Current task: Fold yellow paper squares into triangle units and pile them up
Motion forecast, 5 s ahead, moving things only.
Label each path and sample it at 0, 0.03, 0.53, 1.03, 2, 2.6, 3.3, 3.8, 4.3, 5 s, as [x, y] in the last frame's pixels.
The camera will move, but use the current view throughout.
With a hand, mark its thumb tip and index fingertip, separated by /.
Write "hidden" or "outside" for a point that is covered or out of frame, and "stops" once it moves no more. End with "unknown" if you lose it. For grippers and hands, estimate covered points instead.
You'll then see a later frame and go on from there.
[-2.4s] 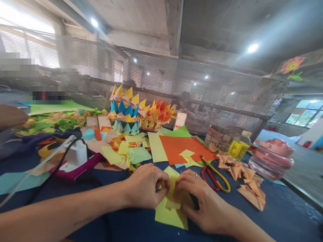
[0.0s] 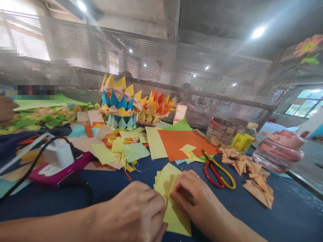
yellow paper square: [167, 195] [167, 195] [167, 194] [168, 194] [172, 191] [172, 189] [167, 193] [167, 197] [166, 198] [169, 197]
left hand: [169, 219]/[157, 228] [167, 216]/[157, 226] [165, 214]/[158, 227] [169, 210]/[165, 219] [171, 211]/[175, 211] unknown
right hand: [174, 191]/[177, 199] [174, 191]/[177, 199] [174, 192]/[178, 198] [172, 191]/[176, 198] [183, 191]/[178, 192] [188, 188]/[178, 191] [189, 197]/[173, 211] [192, 214]/[166, 222] [192, 218]/[166, 229] [194, 215]/[170, 227]

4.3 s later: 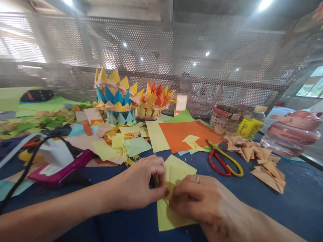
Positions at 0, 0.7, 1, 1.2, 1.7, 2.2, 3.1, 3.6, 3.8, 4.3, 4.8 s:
yellow paper square: [169, 190] [172, 188] [171, 184] [169, 184] [168, 183] [173, 183] [171, 180] [169, 183] [171, 181] [176, 183] [176, 180]
left hand: [162, 188]/[157, 191] [164, 184]/[164, 188] [163, 198]/[163, 211] [156, 206]/[164, 213] [155, 201]/[167, 195] [157, 203]/[170, 196] [157, 201]/[183, 183] [157, 173]/[169, 168] [159, 160]/[167, 151] [151, 170]/[180, 161] [161, 178]/[173, 190]
right hand: [197, 208]/[170, 221] [200, 205]/[175, 218] [200, 204]/[173, 213] [202, 204]/[176, 217] [193, 198]/[176, 216] [190, 173]/[176, 174] [186, 175]/[183, 173] [177, 195]/[167, 194] [178, 194]/[174, 188] [189, 174]/[184, 161] [202, 189]/[183, 175]

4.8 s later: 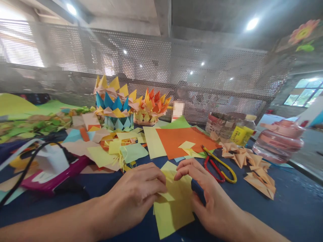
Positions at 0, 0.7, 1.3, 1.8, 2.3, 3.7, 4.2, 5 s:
yellow paper square: [172, 186] [169, 201] [168, 201] [170, 199] [170, 200] [167, 204] [168, 200] [168, 200]
left hand: [157, 185]/[169, 197] [153, 209]/[168, 220] [149, 215]/[162, 233] [147, 208]/[174, 219] [144, 219]/[173, 231] [140, 206]/[169, 212] [159, 202]/[159, 215] [163, 201]/[169, 202]
right hand: [197, 195]/[178, 181] [182, 221]/[175, 210] [170, 203]/[180, 207] [173, 204]/[179, 207] [173, 205]/[178, 207] [186, 199]/[177, 198] [179, 205]/[177, 201] [172, 213]/[175, 199]

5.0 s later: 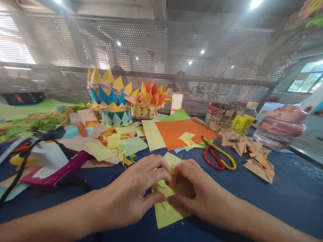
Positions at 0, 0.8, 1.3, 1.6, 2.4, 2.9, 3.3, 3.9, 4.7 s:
yellow paper square: [168, 188] [167, 185] [166, 184] [167, 183] [166, 183] [164, 183] [166, 184] [168, 179] [168, 181]
left hand: [162, 190]/[168, 190] [159, 217]/[165, 215] [158, 221]/[168, 217] [154, 208]/[170, 202] [162, 194]/[142, 208] [155, 166]/[166, 172] [154, 172]/[172, 181] [160, 172]/[164, 181] [166, 186]/[157, 197]
right hand: [172, 200]/[175, 187] [170, 198]/[176, 188] [172, 195]/[176, 187] [173, 194]/[177, 188] [174, 195]/[177, 184] [183, 186]/[178, 184] [185, 182]/[179, 182] [181, 182]/[177, 185] [183, 181]/[175, 193]

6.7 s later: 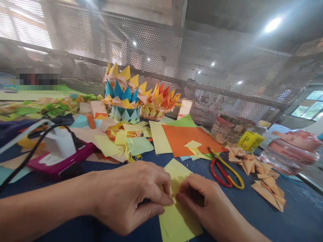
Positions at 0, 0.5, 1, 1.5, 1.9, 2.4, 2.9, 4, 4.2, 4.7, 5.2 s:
yellow paper square: [174, 190] [175, 189] [176, 187] [177, 186] [176, 187] [180, 189] [178, 190] [178, 194] [179, 196] [183, 200] [183, 200]
right hand: [183, 193]/[183, 202] [184, 193]/[180, 190] [185, 194]/[180, 176] [188, 189]/[180, 173] [191, 193]/[180, 176] [191, 182]/[183, 174] [185, 188]/[181, 183] [183, 192]/[183, 188] [185, 189]/[182, 193] [187, 187]/[188, 192] [187, 191]/[183, 195]

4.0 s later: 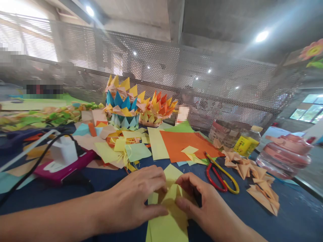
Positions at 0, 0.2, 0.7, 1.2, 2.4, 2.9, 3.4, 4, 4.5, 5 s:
yellow paper square: [173, 198] [174, 200] [177, 204] [177, 204] [175, 203] [172, 202] [175, 204] [177, 208] [179, 210] [182, 210]
left hand: [165, 208]/[163, 199] [163, 202]/[167, 196] [173, 220]/[179, 211] [175, 225]/[177, 211] [171, 220]/[172, 211] [172, 220]/[168, 219] [171, 222]/[173, 215] [170, 224]/[165, 222] outside/[170, 215] outside/[171, 205]
right hand: [177, 197]/[178, 192] [180, 193]/[176, 198] [181, 192]/[183, 197] [181, 196]/[178, 199] [181, 199]/[179, 212] [182, 199]/[182, 214] [186, 199]/[184, 214] [197, 209]/[182, 221] [193, 206]/[183, 223] [197, 206]/[194, 227]

